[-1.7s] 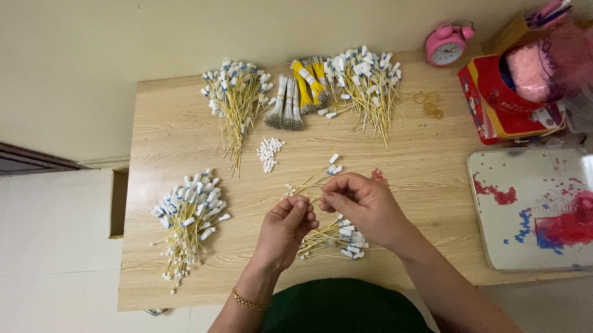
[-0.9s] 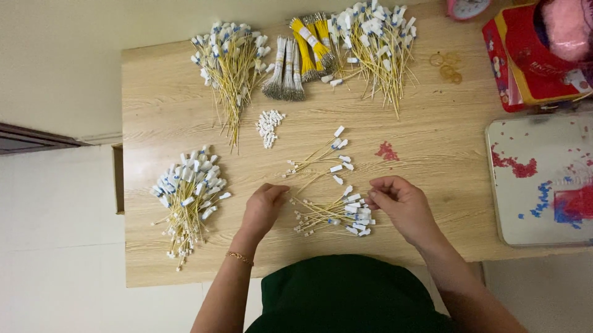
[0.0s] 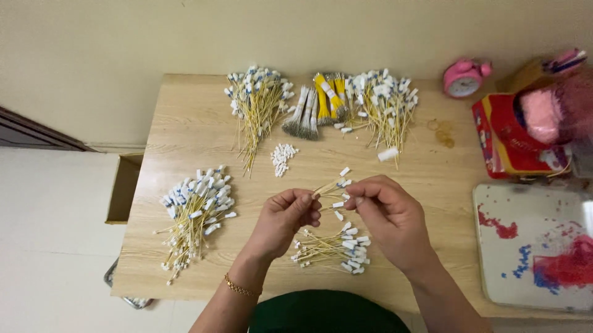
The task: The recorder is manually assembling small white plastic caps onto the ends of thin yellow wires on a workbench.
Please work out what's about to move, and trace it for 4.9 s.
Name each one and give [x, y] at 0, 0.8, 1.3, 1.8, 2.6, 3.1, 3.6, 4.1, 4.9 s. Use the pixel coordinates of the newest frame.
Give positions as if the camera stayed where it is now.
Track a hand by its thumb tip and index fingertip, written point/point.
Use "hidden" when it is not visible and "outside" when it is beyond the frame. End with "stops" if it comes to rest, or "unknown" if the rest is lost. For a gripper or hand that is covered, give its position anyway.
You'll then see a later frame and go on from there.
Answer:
yellow wire with white connector: [350, 176] [329, 200] [333, 208] [334, 209] [331, 221] [330, 218] [330, 237] hidden hidden
yellow wire with white connector: [322, 210] [322, 210] [322, 210] [322, 210] [322, 210] [322, 210] [322, 210] [321, 211] [326, 188]
left hand: [306, 196]/[313, 197] [317, 202]/[326, 205] [323, 203]/[326, 209] [326, 208]/[330, 216] [327, 220]/[330, 224] [318, 210]/[323, 217] [292, 232]/[289, 228] [300, 229]/[294, 224] [315, 205]/[317, 195]
right hand: [357, 199]/[347, 193] [335, 206]/[327, 205] [335, 208]/[329, 207] [338, 214]/[333, 210] [333, 224]/[331, 220] [331, 222]/[326, 214] [368, 234]/[363, 228] [402, 221]/[404, 217] [382, 202]/[382, 199]

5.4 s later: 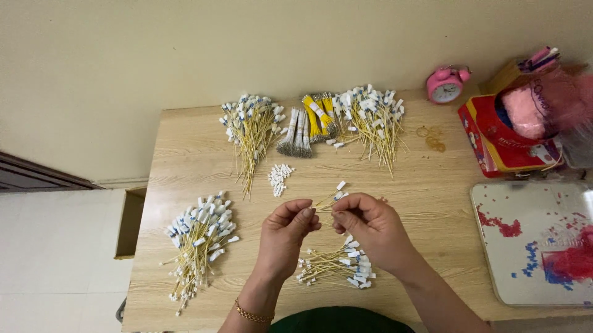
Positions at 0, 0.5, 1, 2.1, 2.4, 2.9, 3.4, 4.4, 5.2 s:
yellow wire with white connector: [322, 209] [323, 213] [325, 217] [326, 226] [324, 226] [322, 227] [320, 249] hidden hidden
yellow wire with white connector: [320, 223] [320, 223] [320, 223] [320, 223] [320, 223] [320, 223] [320, 223] [317, 222] [336, 207]
left hand: [309, 213]/[310, 206] [308, 213]/[316, 214] [314, 217]/[319, 222] [316, 227]/[318, 232] [315, 227]/[318, 234] [311, 227]/[315, 232] [293, 247]/[289, 240] [294, 227]/[295, 225] [301, 219]/[306, 213]
right hand: [338, 219]/[332, 213] [327, 218]/[328, 215] [327, 223]/[329, 219] [329, 234]/[327, 231] [325, 234]/[322, 231] [325, 232]/[321, 227] [339, 246]/[334, 241] [397, 221]/[398, 220] [325, 229]/[322, 218]

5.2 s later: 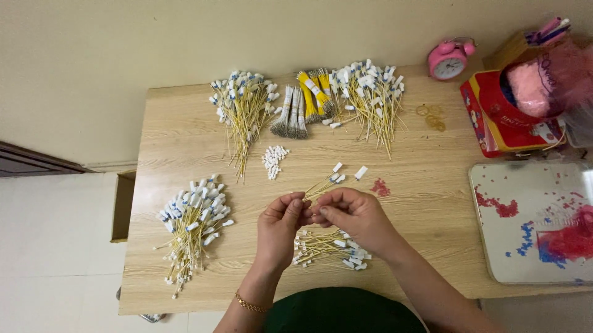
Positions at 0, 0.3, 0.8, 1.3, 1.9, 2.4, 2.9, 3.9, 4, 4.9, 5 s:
yellow wire with white connector: [334, 188] [338, 193] [322, 210] [320, 213] [320, 215] [320, 213] [319, 213] [318, 219] [317, 217] [322, 229] [321, 229]
left hand: [297, 201]/[302, 194] [303, 203]/[298, 188] [314, 213]/[311, 195] [308, 213]/[307, 197] [314, 216]/[313, 199] [311, 215]/[309, 196] [309, 214]/[307, 196] [308, 216]/[306, 198] [307, 216]/[306, 197] [297, 232]/[296, 227] [293, 224]/[291, 220]
right hand: [322, 211]/[319, 200] [319, 207]/[316, 205] [322, 212]/[323, 210] [320, 216]/[319, 215] [322, 219]/[319, 215] [324, 219]/[319, 211] [321, 219]/[317, 216] [318, 222]/[313, 219] [323, 221]/[315, 217] [346, 220]/[342, 217] [373, 216]/[372, 210]

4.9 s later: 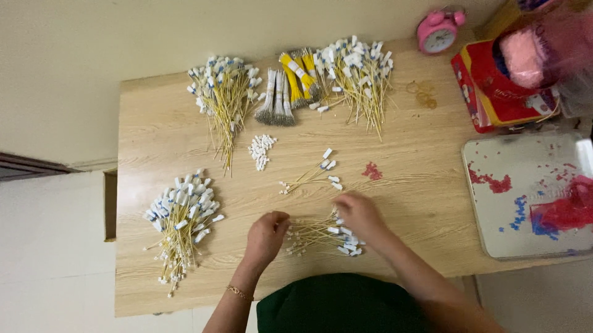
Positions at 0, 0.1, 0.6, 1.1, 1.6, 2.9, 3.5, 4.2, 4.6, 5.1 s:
yellow wire with white connector: [307, 176] [307, 176] [306, 184] [297, 184] [293, 170] [207, 180] [277, 181] [337, 203] [323, 204] [297, 200]
left hand: [287, 224]/[287, 218] [283, 215]/[281, 211] [282, 203]/[280, 200] [273, 193]/[272, 187] [273, 196]/[268, 186] [202, 186]/[201, 161] [265, 186]/[262, 159] [317, 196]/[315, 170] [316, 205]/[310, 177] [282, 198]/[286, 171]
right hand: [336, 208]/[333, 205] [365, 202]/[364, 196] [380, 189]/[382, 185] [380, 189]/[381, 185] [382, 191]/[384, 193] [200, 188]/[196, 185] [278, 187]/[275, 186] [347, 210]/[343, 200] [327, 215]/[326, 211] [297, 209]/[295, 207]

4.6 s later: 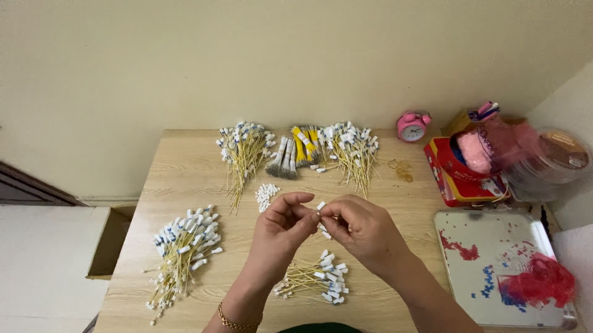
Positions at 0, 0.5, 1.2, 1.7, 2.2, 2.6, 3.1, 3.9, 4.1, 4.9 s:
yellow wire with white connector: [322, 218] [290, 211] [293, 210] [291, 208] [292, 212] [296, 215] [299, 246] [303, 250] stops
yellow wire with white connector: [308, 228] [308, 228] [308, 228] [308, 228] [308, 228] [308, 228] [308, 228] [308, 228] [310, 233] [296, 222]
left hand: [316, 219]/[313, 199] [291, 211]/[295, 194] [295, 218]/[296, 200] [292, 216]/[294, 199] [295, 223]/[296, 205] [293, 225]/[294, 203] [289, 257]/[288, 245] [282, 247]/[283, 242] [282, 246]/[284, 243] [279, 228]/[278, 224]
right hand: [325, 223]/[325, 218] [302, 220]/[301, 217] [305, 223]/[304, 220] [301, 220]/[299, 219] [304, 226]/[298, 221] [307, 226]/[303, 224] [304, 259]/[300, 257] [361, 250]/[362, 245] [360, 256]/[360, 254] [362, 248]/[363, 247]

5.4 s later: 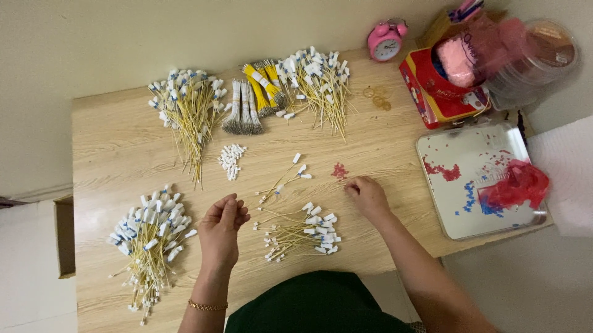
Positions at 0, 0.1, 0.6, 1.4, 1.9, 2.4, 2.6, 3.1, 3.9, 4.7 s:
yellow wire with white connector: [259, 198] [260, 200] [262, 193] [233, 197] [234, 206] [239, 209] [240, 208] [237, 206] [234, 211] [250, 212]
left hand: [231, 201]/[234, 196] [232, 202]/[235, 197] [243, 198]/[243, 193] [235, 193]/[238, 185] [239, 202]/[233, 182] [246, 205]/[239, 184] [246, 206]/[239, 185] [240, 202]/[234, 182] [241, 207]/[235, 186] [253, 211]/[247, 190]
right hand: [349, 191]/[349, 187] [346, 191]/[348, 188] [342, 189]/[345, 187] [255, 204]/[246, 192] [249, 201]/[243, 199] [252, 207]/[245, 202] [254, 207]/[254, 205] [252, 207]/[246, 202] [251, 208]/[241, 205] [269, 211]/[263, 210]

